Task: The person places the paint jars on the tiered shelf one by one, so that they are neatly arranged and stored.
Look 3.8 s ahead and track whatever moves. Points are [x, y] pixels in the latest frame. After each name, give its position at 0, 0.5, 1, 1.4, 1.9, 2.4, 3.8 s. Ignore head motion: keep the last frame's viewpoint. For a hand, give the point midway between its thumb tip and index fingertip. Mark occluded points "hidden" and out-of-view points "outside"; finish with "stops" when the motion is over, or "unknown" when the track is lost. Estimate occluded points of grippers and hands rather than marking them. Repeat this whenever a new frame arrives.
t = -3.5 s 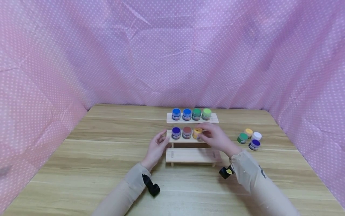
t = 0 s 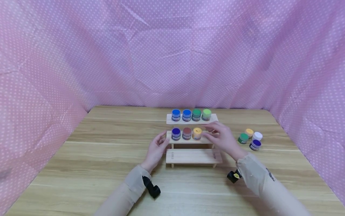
right hand: [202, 131] [212, 133] [223, 133] [236, 133] [249, 133] [256, 134] [254, 142]

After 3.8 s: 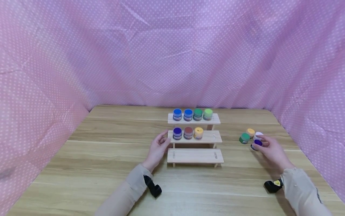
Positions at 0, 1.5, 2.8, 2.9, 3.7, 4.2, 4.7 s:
dark purple paint jar: [257, 145] [256, 145] [245, 140] [244, 140] [231, 139] [224, 136] [216, 135]
right hand: [255, 142] [254, 144] [246, 138] [244, 138] [230, 137] [224, 133] [215, 132]

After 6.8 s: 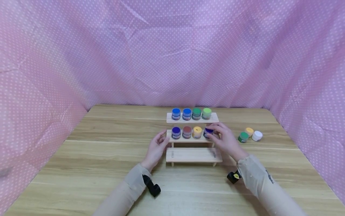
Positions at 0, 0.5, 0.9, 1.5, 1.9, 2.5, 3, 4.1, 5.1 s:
right hand: [206, 133] [206, 133] [208, 132] [221, 133] [235, 132] [246, 130] [246, 133] [243, 135] [241, 136]

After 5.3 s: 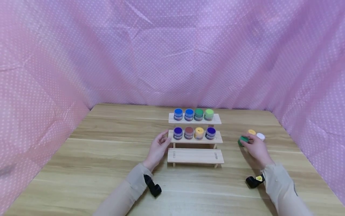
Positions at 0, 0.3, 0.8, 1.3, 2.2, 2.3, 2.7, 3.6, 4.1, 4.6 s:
green paint jar: [243, 141] [243, 142] [242, 142] [241, 141] [233, 131] [232, 129] [226, 129] [200, 139] [187, 147] [180, 154]
right hand: [242, 139] [242, 139] [241, 139] [243, 137] [234, 127] [232, 126] [227, 125] [198, 137] [184, 146] [176, 154]

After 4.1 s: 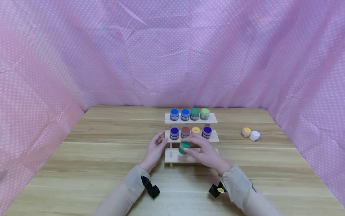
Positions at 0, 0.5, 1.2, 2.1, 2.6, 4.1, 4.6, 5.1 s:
green paint jar: [184, 148] [177, 155] stops
right hand: [181, 146] [173, 154] [171, 154] [170, 156] [172, 158] [172, 158] [174, 158] [177, 156]

